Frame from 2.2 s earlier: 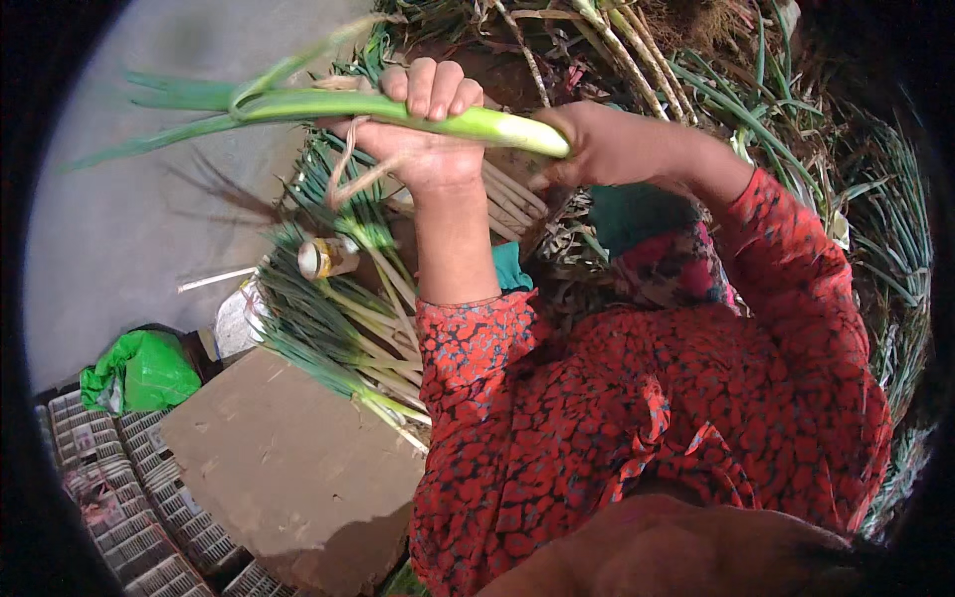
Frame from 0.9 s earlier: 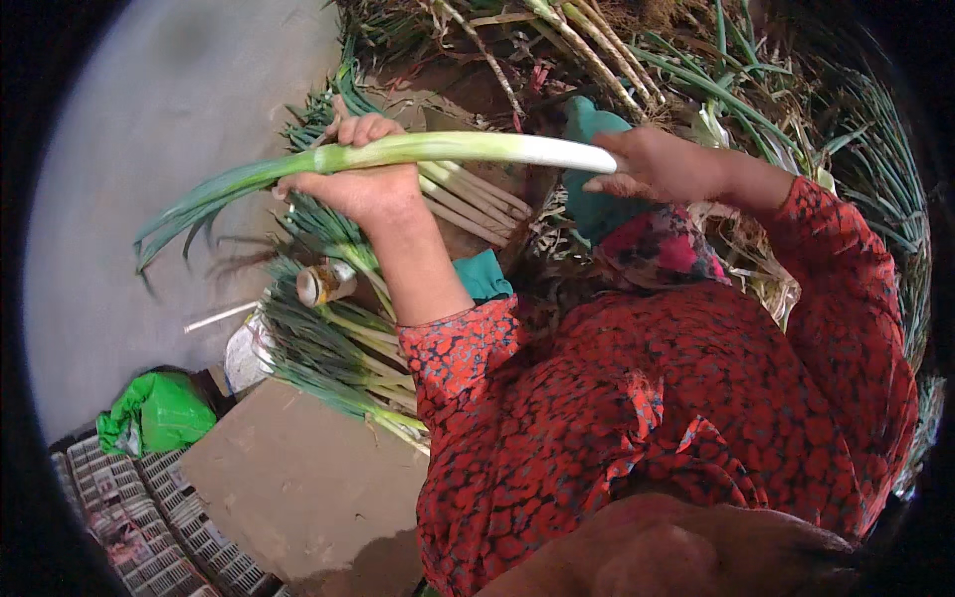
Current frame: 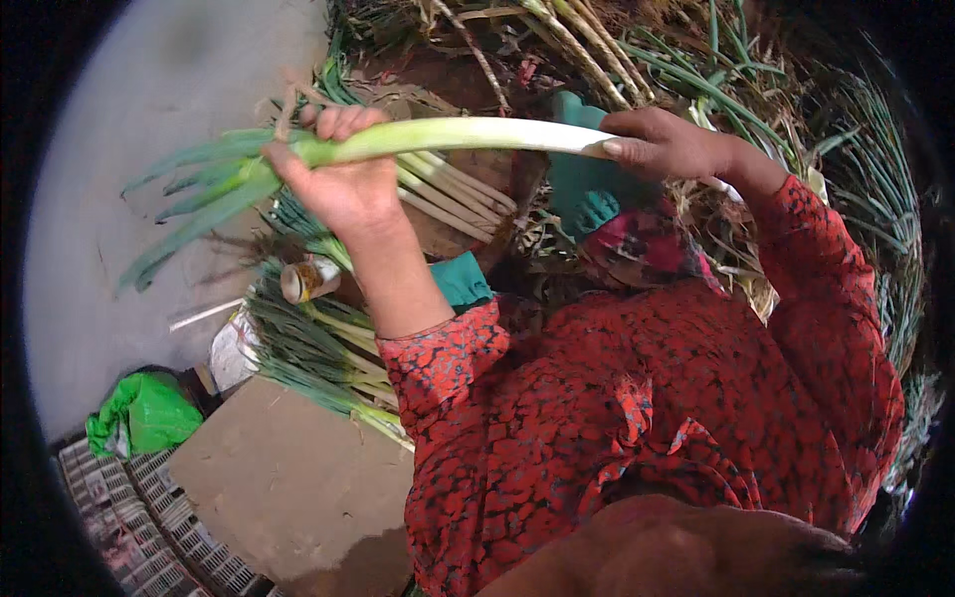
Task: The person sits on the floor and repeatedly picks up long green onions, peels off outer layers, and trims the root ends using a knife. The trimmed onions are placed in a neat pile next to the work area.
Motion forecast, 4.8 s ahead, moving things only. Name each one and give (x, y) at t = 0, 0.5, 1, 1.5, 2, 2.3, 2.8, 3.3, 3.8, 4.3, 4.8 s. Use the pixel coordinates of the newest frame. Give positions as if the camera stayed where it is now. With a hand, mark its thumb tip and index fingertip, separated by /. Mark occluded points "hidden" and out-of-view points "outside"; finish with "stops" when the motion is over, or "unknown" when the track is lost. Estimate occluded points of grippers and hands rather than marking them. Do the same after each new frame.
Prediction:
long green onion with thick white stalk: (403, 136) (442, 160) (387, 138) (423, 91) (423, 90) (417, 90) (453, 67) (548, 26) (572, 64) (579, 60) (579, 88)
left hand: (260, 152)/(312, 124) (236, 184)/(291, 174) (262, 152)/(325, 105) (330, 97)/(364, 71) (329, 102)/(343, 84) (340, 97)/(361, 77) (441, 45)/(458, 42) (686, 158)/(683, 146) (559, 55)/(557, 71) (746, 268)/(727, 262) (549, 59)/(559, 62)
right hand: (611, 142)/(609, 158) (623, 141)/(642, 181) (644, 155)/(635, 153) (661, 137)/(647, 131) (721, 104)/(723, 95) (674, 117)/(665, 98) (619, 172)/(620, 152) (706, 169)/(670, 152) (693, 163)/(699, 127) (687, 171)/(682, 128) (665, 163)/(649, 119)

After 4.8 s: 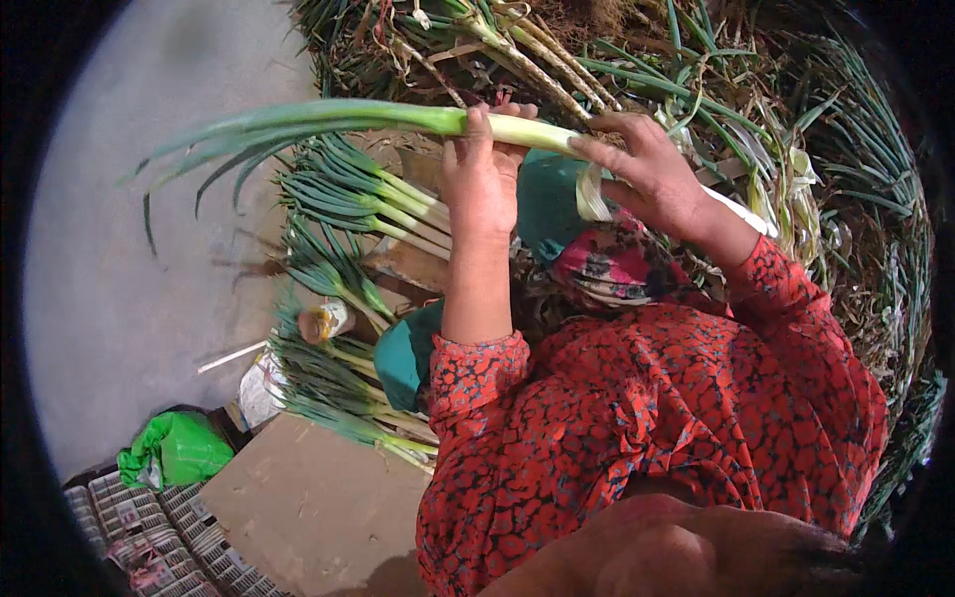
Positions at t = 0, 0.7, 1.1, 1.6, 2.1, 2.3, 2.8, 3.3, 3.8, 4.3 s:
long green onion with thick white stalk: (507, 130) (342, 165) (379, 168) (361, 197) (385, 158) (386, 149) (355, 202) (372, 189) (400, 180) (373, 210)
left hand: (472, 111)/(488, 108) (307, 162)/(328, 150) (324, 162)/(356, 153) (272, 206)/(322, 206) (300, 162)/(344, 123) (312, 157)/(351, 132) (237, 258)/(270, 262) (309, 183)/(334, 177) (373, 168)/(401, 98) (294, 219)/(311, 222)
right hand: (609, 181)/(578, 144) (739, 138)/(732, 112) (447, 151)/(433, 139) (404, 194)/(434, 182) (419, 128)/(433, 132) (441, 87)/(460, 104) (760, 97)/(766, 95) (559, 156)/(534, 82) (427, 149)/(431, 166) (641, 23)/(634, 40)

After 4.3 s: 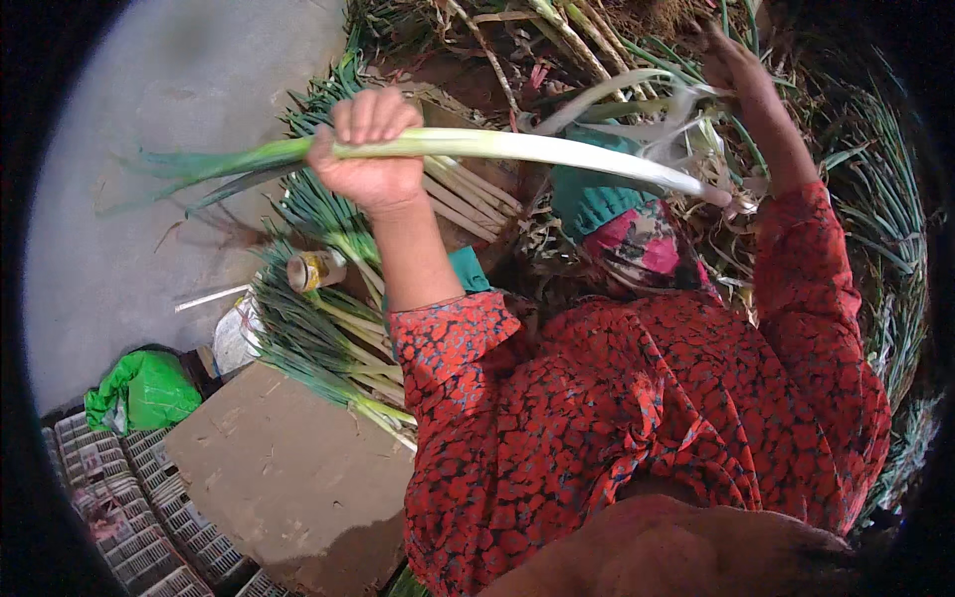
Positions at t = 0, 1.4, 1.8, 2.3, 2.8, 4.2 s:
long green onion with thick white stalk: (418, 142) (418, 149) (394, 148) (385, 147) (380, 173) (378, 177)
left hand: (327, 135)/(343, 143) (284, 148)/(310, 164) (288, 158)/(304, 167) (327, 125)/(344, 136) (298, 140)/(322, 145) (292, 150)/(305, 163)
right hand: (715, 31)/(702, 44) (796, 174)/(797, 166) (755, 170)/(754, 124) (575, 173)/(573, 137) (573, 232)/(577, 225) (611, 181)/(609, 154)

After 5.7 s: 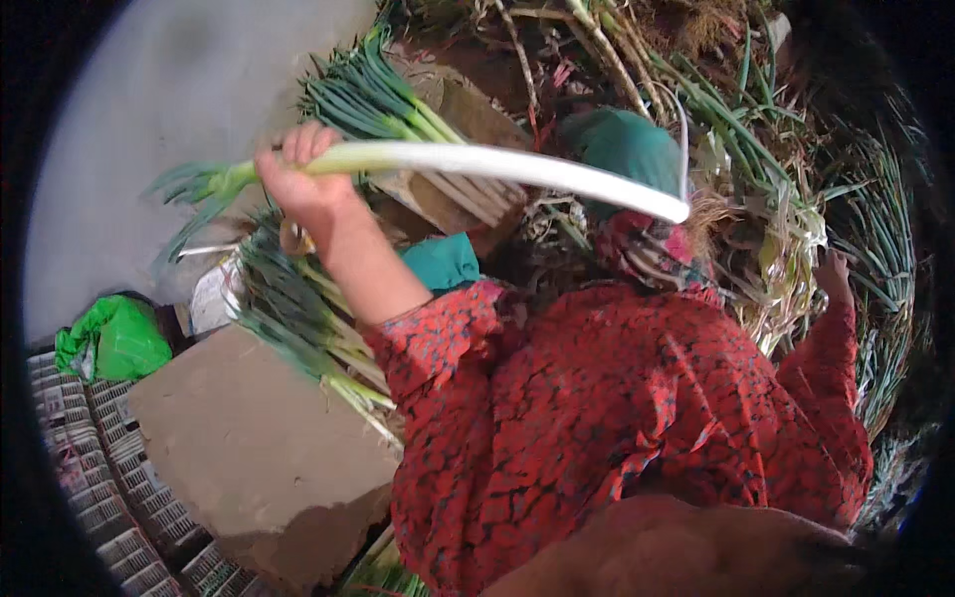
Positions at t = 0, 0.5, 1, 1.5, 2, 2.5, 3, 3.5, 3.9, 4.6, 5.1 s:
long green onion with thick white stalk: (366, 155) (394, 153) (382, 162) (320, 132) (398, 205) (375, 168) (415, 60) (434, 114) (446, 91) (447, 119) (448, 120)
left hand: (263, 143)/(276, 155) (317, 116)/(328, 134) (331, 128)/(344, 140) (419, 114)/(419, 121) (313, 184)/(347, 180) (261, 139)/(330, 100) (466, 259)/(455, 237) (444, 261)/(438, 227) (449, 254)/(441, 225) (452, 252)/(450, 216) (501, 206)/(490, 187)
right hand: (817, 252)/(826, 238) (537, 214)/(526, 162) outside/(532, 16) (516, 187)/(502, 150) (616, 263)/(607, 232) (578, 268)/(554, 253) (464, 110)/(471, 89) (476, 143)/(478, 154) (481, 132)/(481, 111) (491, 174)/(486, 154) (522, 156)/(522, 152)

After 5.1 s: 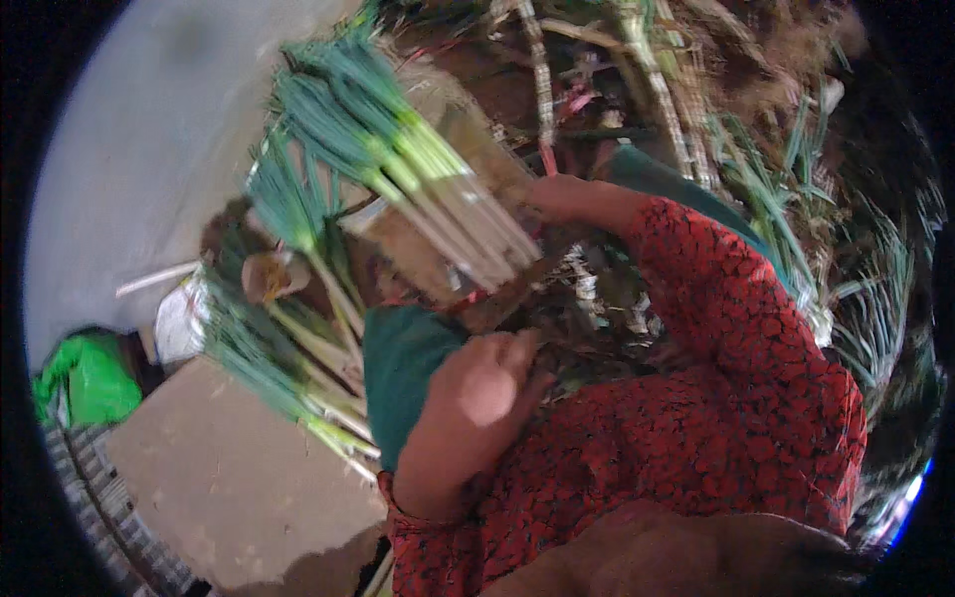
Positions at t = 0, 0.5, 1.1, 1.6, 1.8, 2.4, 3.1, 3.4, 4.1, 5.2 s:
long green onion with dry outer leaves: hidden (689, 73) (697, 71) (794, 194) (803, 233) (804, 275) (787, 248) (491, 113) (807, 286) (706, 253)
left hand: (540, 379)/(526, 344) (542, 304)/(520, 276) (565, 284)/(541, 266) (657, 251)/(646, 222) (686, 181)/(675, 162) (834, 343)/(816, 267) (891, 373)/(872, 217) (214, 329)/(235, 127) (909, 368)/(881, 187) (763, 363)/(743, 216)
right hand: (540, 213)/(539, 205) (686, 166)/(689, 156) (729, 144)/(727, 150) (811, 380)/(808, 347) (804, 436)/(811, 395) (835, 372)/(825, 334) (827, 383)/(835, 361) (824, 325)/(838, 315) unknown

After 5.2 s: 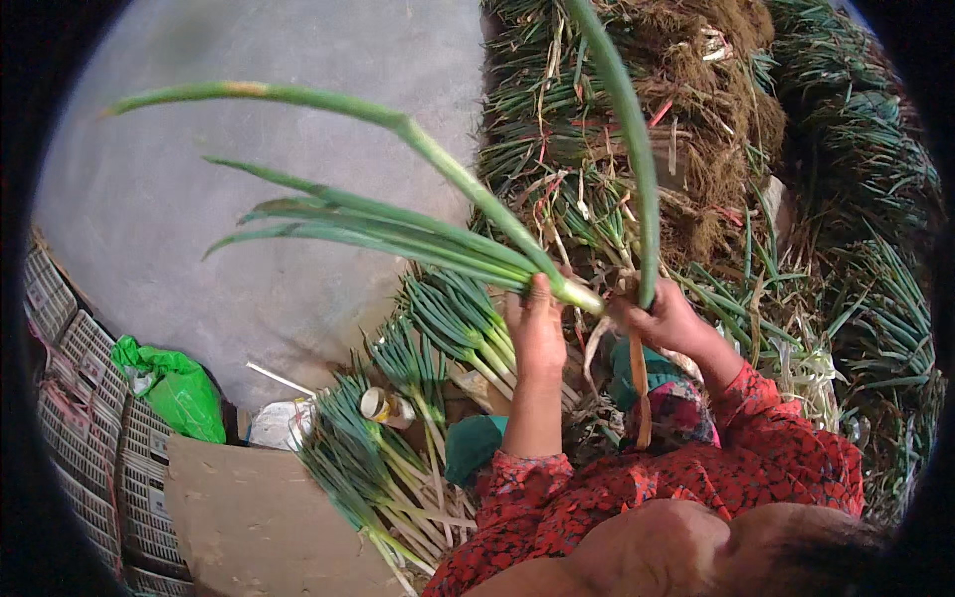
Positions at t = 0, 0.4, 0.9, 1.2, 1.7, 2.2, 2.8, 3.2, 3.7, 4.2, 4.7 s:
long green onion with dry outer leaves: (579, 296) (496, 294) (492, 297) (496, 313) (486, 350) (486, 352) (464, 363) (501, 356) (481, 373) (449, 376) (453, 363)
left hand: (540, 275)/(537, 260) (437, 290)/(443, 278) (439, 290)/(444, 282) (436, 313)/(454, 302) (407, 342)/(437, 335) (432, 328)/(466, 319) (395, 341)/(418, 358) (416, 337)/(434, 354) (419, 347)/(424, 358) (403, 355)/(410, 362) (412, 328)/(419, 331)
right hand: (627, 308)/(630, 300) (768, 334)/(776, 324) (736, 293)/(739, 273) (568, 325)/(555, 287) (504, 359)/(518, 360) (528, 340)/(527, 361) (701, 283)/(689, 292) (783, 273)/(785, 273) (677, 431)/(674, 428) (856, 350)/(862, 332) (580, 433)/(573, 412)

